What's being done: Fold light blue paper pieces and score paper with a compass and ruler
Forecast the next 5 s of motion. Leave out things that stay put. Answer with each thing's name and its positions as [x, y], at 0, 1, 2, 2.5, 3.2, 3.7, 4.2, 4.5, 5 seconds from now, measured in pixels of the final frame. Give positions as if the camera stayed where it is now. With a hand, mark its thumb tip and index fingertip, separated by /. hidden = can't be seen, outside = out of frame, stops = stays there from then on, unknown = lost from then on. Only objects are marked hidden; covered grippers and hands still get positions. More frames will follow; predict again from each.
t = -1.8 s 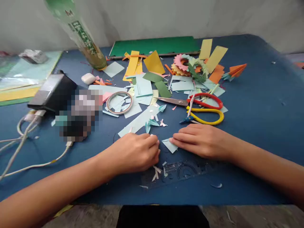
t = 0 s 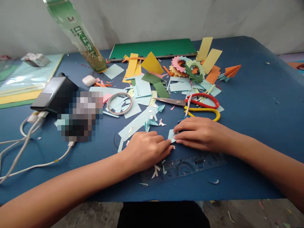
small light blue folded paper: [172, 136] [171, 133] [171, 134] [173, 134] [173, 135] [170, 137] [168, 142] [169, 141] [172, 142]
left hand: [172, 146]/[166, 145] [167, 149]/[173, 142] [169, 155]/[173, 143] [170, 155]/[172, 145] [176, 139]/[173, 134] [169, 144]/[166, 141] [167, 148]/[165, 147] [169, 146]/[166, 154] [165, 140]/[167, 140]
right hand: [180, 140]/[176, 140] [174, 136]/[173, 137] [175, 135]/[177, 137] [175, 137]/[175, 132] [177, 140]/[176, 137] [175, 143]/[174, 143] [172, 148]/[174, 150] [173, 140]/[168, 137] [177, 138]/[172, 140]

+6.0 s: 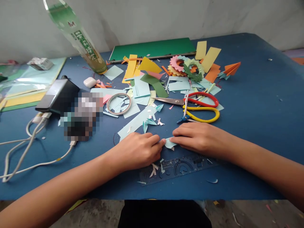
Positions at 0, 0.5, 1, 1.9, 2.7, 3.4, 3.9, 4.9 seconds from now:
small light blue folded paper: [170, 143] [171, 141] [168, 135] [165, 133] stops
left hand: [160, 149]/[164, 140] [161, 147]/[161, 145] [168, 147]/[164, 146] [162, 151]/[166, 146] [163, 154]/[167, 145] [163, 156]/[167, 145] [168, 157]/[168, 141] [161, 135]/[163, 134]
right hand: [178, 141]/[170, 140] [183, 143]/[176, 139] [176, 138]/[173, 140] [167, 132]/[171, 133] [165, 131]/[170, 132] [166, 131]/[171, 133] [168, 133]/[170, 130] [174, 135]/[172, 137]

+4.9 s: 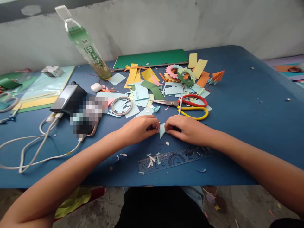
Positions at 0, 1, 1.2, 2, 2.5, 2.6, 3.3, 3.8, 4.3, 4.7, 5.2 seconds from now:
small light blue folded paper: [162, 130] [160, 137] [160, 138] [161, 137] [161, 137] [160, 134] [161, 131] [162, 137] [160, 129] [160, 131] [164, 133]
left hand: [157, 132]/[159, 131] [156, 138]/[160, 139] [156, 137]/[160, 134] [159, 137]/[161, 131] [159, 136]/[160, 138] [157, 135]/[159, 134] [159, 131]/[161, 133] [163, 137]/[164, 130] [160, 128]/[158, 132] [163, 131]/[163, 134] [164, 134]/[163, 136]
right hand: [168, 131]/[167, 133] [166, 138]/[160, 139] [165, 138]/[161, 137] [164, 136]/[161, 135] [164, 137]/[161, 137] [164, 135]/[161, 135] [164, 132]/[161, 132] [161, 137]/[164, 130] [163, 139]/[162, 129] [167, 133]/[162, 131] [166, 134]/[165, 132]

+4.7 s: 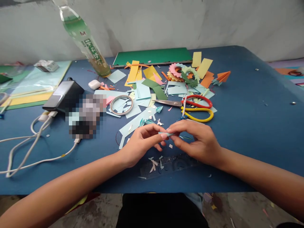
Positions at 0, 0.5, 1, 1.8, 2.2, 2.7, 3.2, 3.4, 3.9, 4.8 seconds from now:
small light blue folded paper: [166, 134] [170, 136] [167, 136] [168, 141] [167, 140] [165, 135] [165, 142] [163, 140] [164, 139] [144, 126]
left hand: [169, 134]/[168, 136] [170, 137]/[168, 139] [170, 139]/[170, 141] [169, 144]/[169, 145] [166, 143]/[167, 144] [161, 139]/[165, 137] [161, 143]/[165, 144] [161, 142]/[165, 136] [164, 142]/[168, 135] [142, 124]/[143, 123]
right hand: [173, 136]/[169, 134] [172, 137]/[171, 135] [171, 139]/[170, 140] [168, 142]/[168, 142] [168, 141]/[166, 141] [170, 135]/[168, 137] [165, 146]/[168, 148] [165, 146]/[167, 149] [166, 143]/[167, 147] [157, 119]/[160, 124]

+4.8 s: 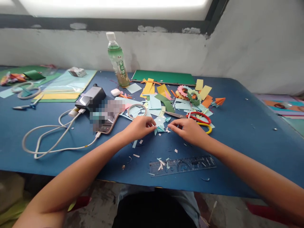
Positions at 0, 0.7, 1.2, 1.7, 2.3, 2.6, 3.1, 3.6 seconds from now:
notched light blue paper sheet: [155, 103] [155, 103] [155, 103] [153, 93] [149, 77] [149, 83] [173, 146] [175, 146]
left hand: [155, 127]/[155, 127] [147, 130]/[142, 126] [156, 111]/[149, 110] unknown
right hand: [169, 125]/[169, 130] [208, 161]/[203, 163] [211, 152]/[204, 151] [218, 139]/[210, 141] [210, 119]/[204, 120] [208, 120]/[202, 120] [199, 142]/[194, 139] [199, 171]/[192, 159]

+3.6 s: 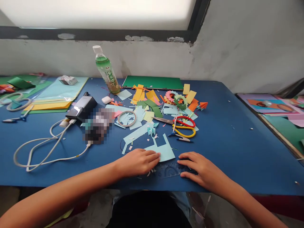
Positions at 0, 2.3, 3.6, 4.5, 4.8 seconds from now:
notched light blue paper sheet: [162, 151] [164, 150] [163, 147] [156, 146] [156, 146]
clear plastic ruler: [170, 171] [170, 171] [170, 171] [193, 170] [193, 173]
metal compass with blue top: [174, 127] [174, 127] [174, 127] [174, 127] [187, 129]
left hand: [155, 163]/[160, 160] [164, 153]/[170, 145] [160, 154]/[163, 147] [172, 180]/[181, 168] [170, 186]/[174, 178]

